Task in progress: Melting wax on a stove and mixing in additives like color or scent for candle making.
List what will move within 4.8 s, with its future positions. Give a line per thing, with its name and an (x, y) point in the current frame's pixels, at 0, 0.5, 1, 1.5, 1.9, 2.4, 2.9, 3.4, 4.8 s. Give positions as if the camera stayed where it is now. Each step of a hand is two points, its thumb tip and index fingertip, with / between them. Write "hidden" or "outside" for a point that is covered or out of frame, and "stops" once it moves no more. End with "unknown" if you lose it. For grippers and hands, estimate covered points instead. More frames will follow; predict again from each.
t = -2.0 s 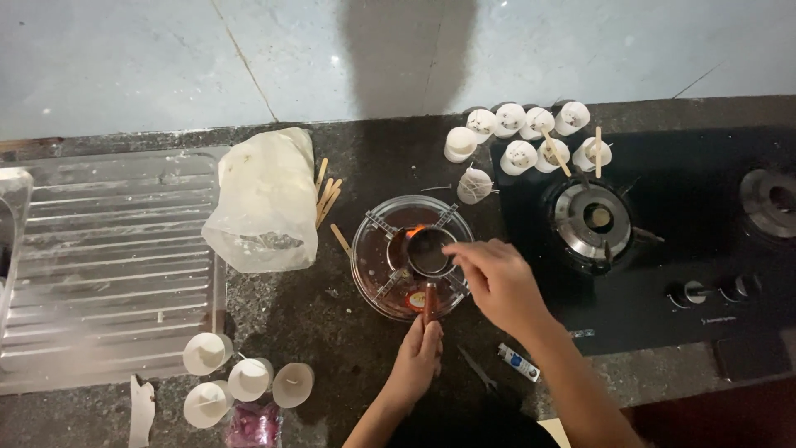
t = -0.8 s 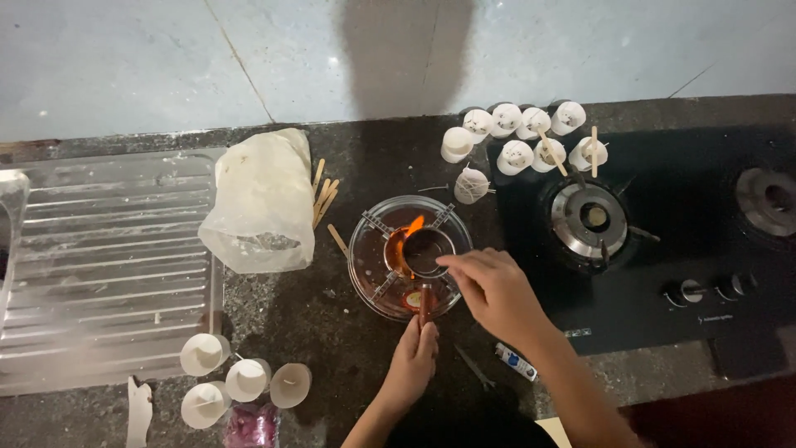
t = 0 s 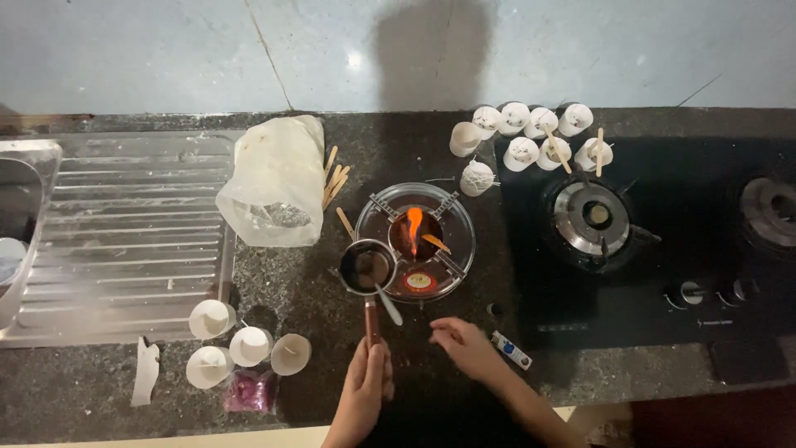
small metal pot with wooden handle: (368, 268) (352, 272) (351, 272) (348, 274) (355, 272) (359, 272) (372, 271) (425, 276) (447, 285)
metal spoon: (384, 300) (371, 303) (369, 302) (367, 304) (372, 303) (376, 301) (388, 304) (433, 317) (457, 331)
small bottle with green label: (494, 310) (494, 310) (494, 310) (494, 310) (494, 310) (494, 310) (498, 304) (507, 277) (466, 288)
black bottle cap: hidden hidden hidden hidden (513, 310) (547, 309) (546, 306) (544, 300) hidden
left hand: (380, 345)/(392, 351) (366, 348)/(378, 362) (364, 348)/(378, 358) (362, 350)/(374, 358) (366, 347)/(379, 361) (370, 347)/(382, 360) (379, 347)/(390, 358) (412, 357)/(419, 369) (433, 366)/(434, 383)
right hand: (436, 333)/(429, 328) (436, 318)/(421, 325) (455, 338)/(449, 342) (492, 327)/(508, 291) (498, 312)/(505, 297) (541, 316)/(542, 295) (494, 314)/(501, 299) (502, 285)/(503, 257) (466, 297)/(461, 272)

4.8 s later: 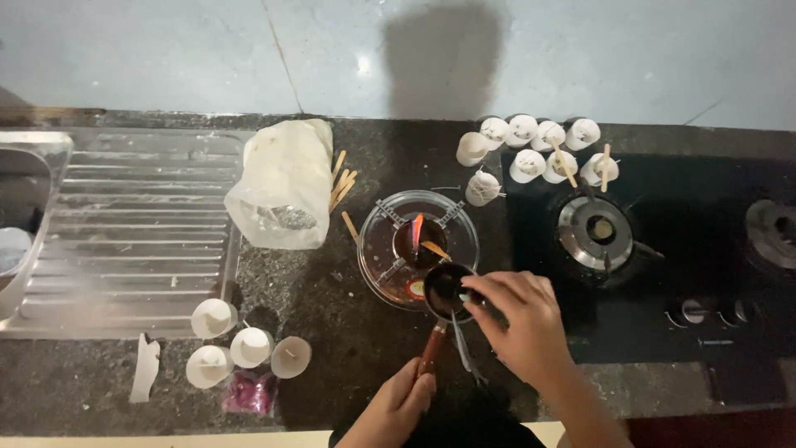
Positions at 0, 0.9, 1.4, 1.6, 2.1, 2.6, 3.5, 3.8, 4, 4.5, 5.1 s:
small metal pot with wooden handle: (450, 292) (436, 283) (427, 281) (426, 279) (424, 282) (425, 283) (453, 293) (445, 284) stops
metal spoon: (459, 339) (438, 326) (429, 322) (428, 321) (425, 322) (426, 322) (474, 313) (470, 275) (469, 281) (463, 280) (450, 284)
small bottle with green label: (470, 296) (551, 291) (565, 318) (557, 319) stops
left hand: (433, 372)/(434, 390) (417, 357)/(420, 380) (413, 359)/(419, 373) (412, 357)/(419, 373) (409, 356)/(418, 372) (410, 358)/(419, 373) (431, 373)/(434, 385) (429, 360)/(432, 373) (427, 355)/(427, 370) stops
right hand: (469, 305)/(465, 280) (547, 302)/(548, 291) (553, 322)/(562, 311) (566, 331)/(581, 311) (536, 337)/(543, 327) (577, 324)/(594, 301) (499, 320)/(491, 312) (489, 285)/(481, 267) (489, 275)/(477, 276) (481, 277)/(472, 275) (473, 293)/(460, 284)

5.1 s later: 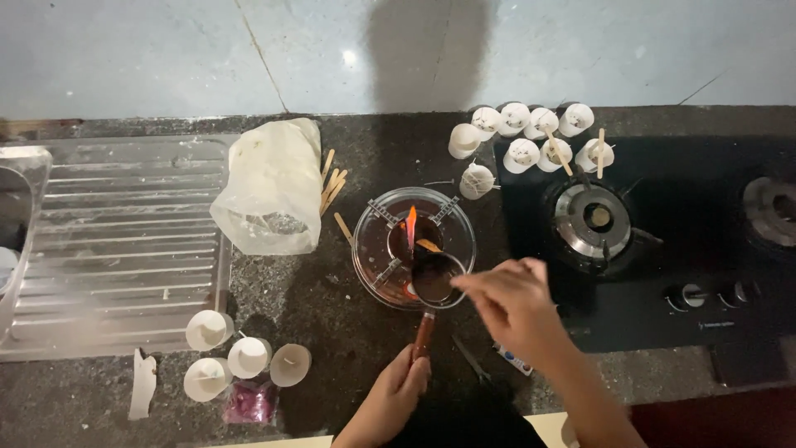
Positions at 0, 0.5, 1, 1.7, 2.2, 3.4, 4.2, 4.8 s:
small metal pot with wooden handle: (438, 281) (424, 242) (424, 239) (434, 259) (432, 325) (414, 347) stops
metal spoon: (448, 284) (437, 239) (433, 228) (447, 240) (465, 337) (432, 375) stops
stack of white paper cups: (464, 141) (464, 141) (464, 141) (464, 141) (464, 141) (464, 142) (499, 121) (521, 267)
left hand: (425, 356)/(424, 376) (423, 310)/(423, 325) (424, 303)/(426, 320) (425, 327)/(425, 344) (395, 389)/(391, 403) (373, 398)/(368, 391) (374, 402)/(367, 393) (367, 406)/(361, 398)
right hand: (471, 295)/(457, 287) (460, 259)/(447, 242) (459, 234)/(440, 228) (472, 243)/(453, 238) (469, 355)/(466, 332) (500, 144)/(474, 137) (511, 132)/(513, 130) (526, 283)/(529, 278)

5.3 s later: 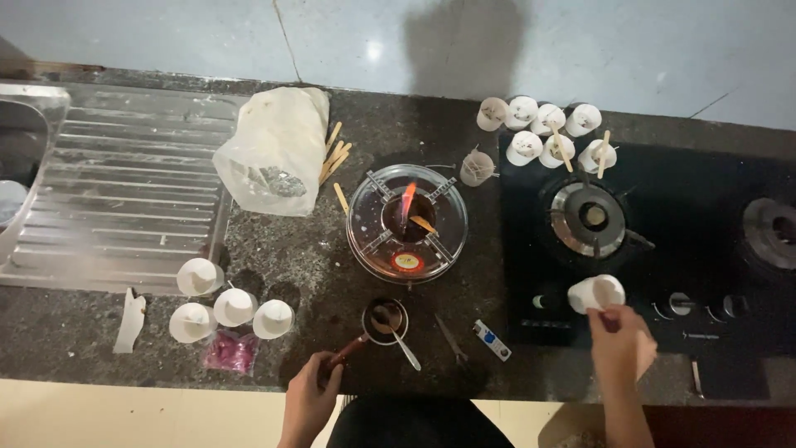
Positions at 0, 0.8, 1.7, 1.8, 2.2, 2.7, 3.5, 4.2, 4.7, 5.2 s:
small metal pot with wooden handle: (384, 321) (373, 319) (351, 322) (342, 321) (334, 313) (334, 296) stops
metal spoon: (403, 345) (403, 339) (381, 332) (370, 329) (361, 318) (363, 305) stops
stack of white paper cups: (597, 295) (574, 299) stops
candle wick with metal base: hidden hidden hidden hidden hidden (491, 173) (499, 160) (494, 169) (480, 256) (421, 324)
left hand: (339, 368)/(337, 363) (350, 377)/(343, 387) (339, 387)/(340, 388) (335, 386)/(332, 392) (328, 372)/(331, 381) (332, 371)/(331, 384) (329, 361)/(326, 364) (330, 354)/(325, 357) (331, 362)/(321, 354) (336, 362)/(325, 355)
right hand: (594, 312)/(600, 316) (442, 362)/(440, 351) (479, 363)/(477, 357) (503, 342)/(501, 355) (517, 201)/(520, 197) (494, 178)/(498, 174) (517, 155)/(519, 157) (504, 163)/(505, 165) (499, 257)/(507, 244) (427, 327)/(431, 312)

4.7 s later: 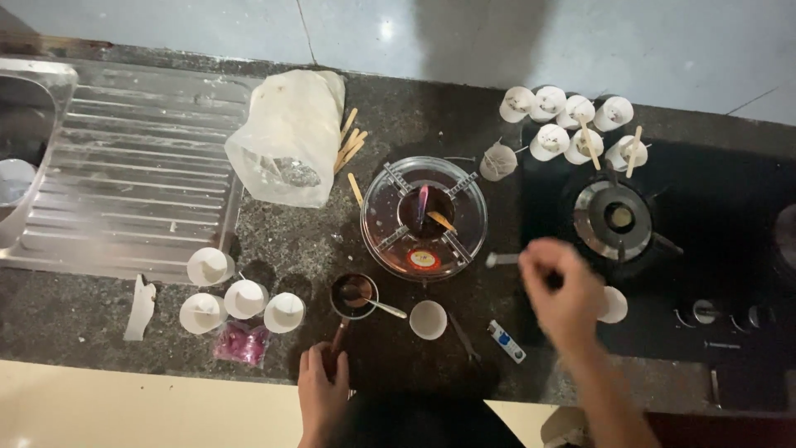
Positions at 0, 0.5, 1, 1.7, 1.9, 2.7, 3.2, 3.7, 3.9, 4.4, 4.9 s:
candle wick with metal base: (504, 259) (436, 325) (432, 322) (469, 338) (460, 349) (433, 369) (429, 377) (427, 376) (431, 365) (436, 324) (428, 320)
left hand: (343, 356)/(332, 348) (347, 357)/(336, 349) (346, 354)/(335, 345) (353, 350)/(325, 334) (356, 364)/(337, 348) (419, 371)/(409, 353) (411, 367)/(407, 356) (418, 369)/(411, 362) (421, 357)/(417, 349) (381, 352)/(371, 336) (362, 366)/(353, 355)
right hand: (525, 261)/(533, 248) (443, 328)/(448, 312) (439, 325)/(443, 310) (496, 340)/(507, 329) (488, 346)/(498, 338) (463, 377)/(465, 373) (458, 387)/(454, 379) (448, 385)/(447, 377) (451, 370)/(450, 365) (447, 329)/(448, 316) (436, 322)/(436, 306)

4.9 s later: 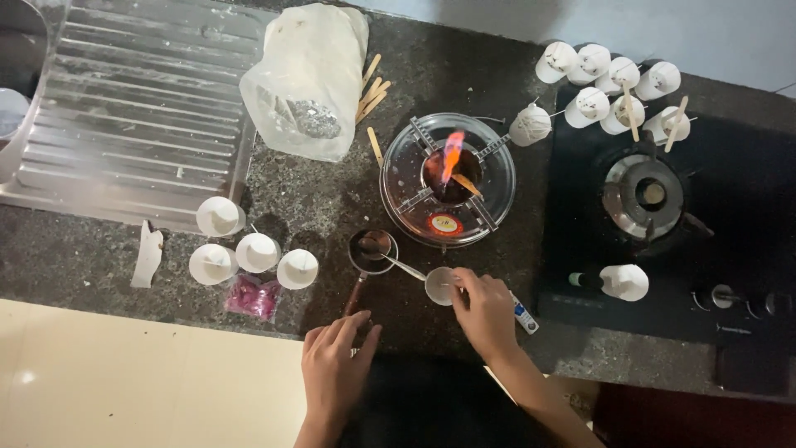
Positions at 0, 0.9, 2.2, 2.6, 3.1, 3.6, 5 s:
small metal pot with wooden handle: (373, 251) (373, 251) (371, 248) (382, 272) (405, 285) (412, 284) (427, 277)
metal spoon: (400, 264) (400, 264) (400, 255) (420, 287) (427, 301) (474, 297) (473, 305)
left hand: (376, 328)/(367, 316) (369, 330)/(361, 320) (360, 312)/(366, 320) (356, 345)/(360, 352) (370, 353)/(373, 350) (373, 349)/(372, 345) (382, 344)/(379, 327)
right hand: (452, 289)/(453, 273) (445, 293)/(451, 273) (477, 320)/(475, 314) (429, 315)/(444, 272) (456, 317)/(451, 299) (508, 332)/(503, 311) (495, 337)/(492, 315)

